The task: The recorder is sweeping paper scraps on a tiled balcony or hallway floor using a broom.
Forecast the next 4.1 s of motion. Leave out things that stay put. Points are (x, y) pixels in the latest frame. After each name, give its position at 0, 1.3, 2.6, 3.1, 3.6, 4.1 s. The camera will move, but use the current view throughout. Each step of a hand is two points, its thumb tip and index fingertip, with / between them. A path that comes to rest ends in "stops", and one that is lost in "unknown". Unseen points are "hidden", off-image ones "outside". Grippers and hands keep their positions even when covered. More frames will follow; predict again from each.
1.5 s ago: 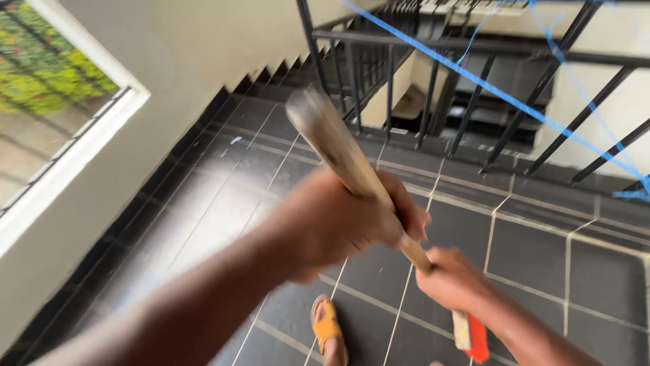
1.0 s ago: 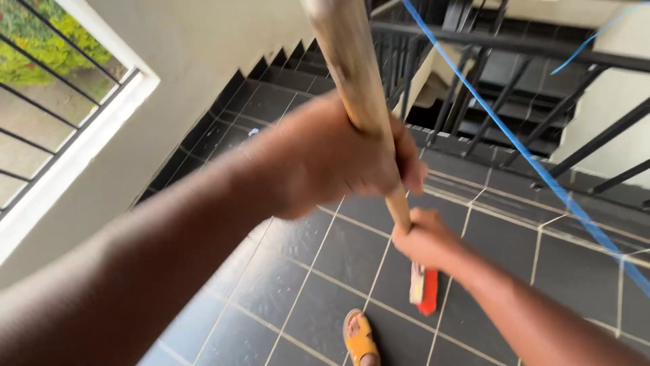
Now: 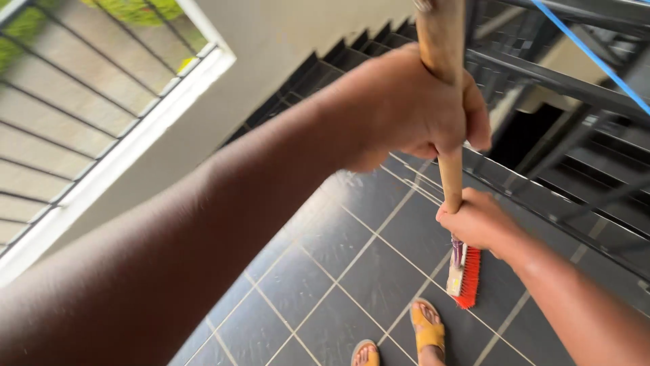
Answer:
wooden-handled broom with red bristles: (452, 193) (280, 82) (232, 168) (225, 324) outside outside
left hand: (447, 152)/(480, 138) outside (286, 149)/(251, 166) (238, 291)/(247, 309) (259, 361)/(282, 364) outside
right hand: (443, 211)/(455, 217) (278, 123)/(302, 120) (155, 165)/(183, 161) outside/(136, 335) outside outside

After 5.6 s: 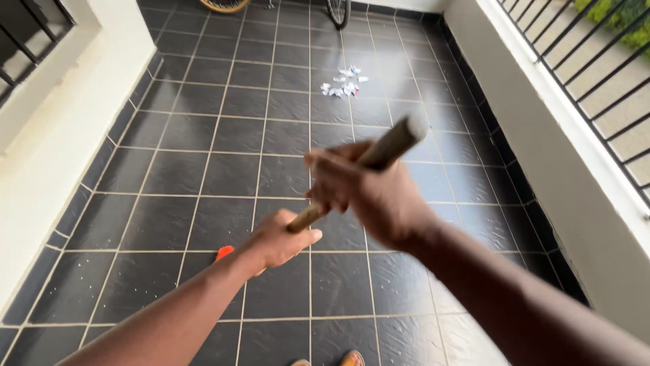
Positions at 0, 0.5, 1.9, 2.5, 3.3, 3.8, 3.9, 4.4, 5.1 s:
wooden-handled broom with red bristles: (303, 221) (385, 185) (357, 128) (343, 147) (335, 114) (302, 110) (308, 103) (337, 71) (269, 65)
left hand: (321, 234)/(296, 246) (394, 218)/(370, 219) (365, 177)/(346, 176) (346, 188)/(331, 193) (333, 159)/(318, 162) (308, 152)/(294, 155) (316, 148)/(303, 148) (353, 123)/(341, 122) (274, 104)/(271, 108)
right hand: (315, 158)/(327, 187) (364, 103)/(399, 149) outside/(369, 50) (358, 36)/(381, 69) outside/(359, 23) (296, 14)/(307, 48) outside/(314, 34) outside outside

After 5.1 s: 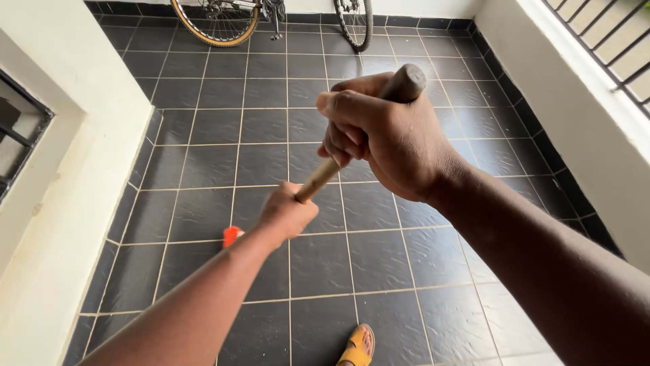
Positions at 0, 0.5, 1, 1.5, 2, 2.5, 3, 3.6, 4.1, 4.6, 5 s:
wooden-handled broom with red bristles: (310, 189) (414, 154) (406, 124) (334, 105) (359, 82) (332, 41) (304, 39) (372, 23) (295, 17) (324, 13) (362, 25)
left hand: (308, 205)/(306, 211) (414, 183)/(403, 187) (407, 160)/(388, 163) (340, 141)/(331, 137) (373, 111)/(372, 112) (340, 83)/(328, 89) (309, 74)/(299, 80) (376, 60)/(366, 67) (294, 53)/(292, 57) (329, 49)/(324, 53) (372, 61)/(367, 65)
right hand: (326, 105)/(359, 137) (426, 36)/(469, 60) (392, 64)/(411, 88) (318, 83)/(339, 90) (342, 43)/(361, 44) outside outside/(314, 2) outside outside outside outside

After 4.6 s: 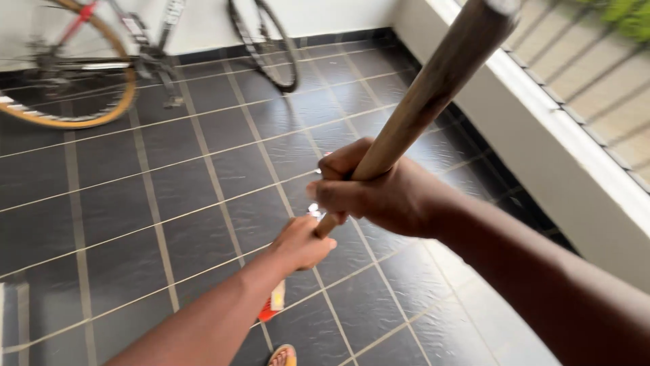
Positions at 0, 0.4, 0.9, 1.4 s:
wooden-handled broom with red bristles: (326, 226) (395, 207) (248, 201) (329, 156)
left hand: (332, 241)/(320, 241) (403, 224)/(390, 222) (256, 224)/(259, 216) (329, 184)/(326, 183)
right hand: (305, 193)/(352, 208) (374, 179)/(416, 190) (228, 175)/(265, 178) (316, 107)/(345, 121)

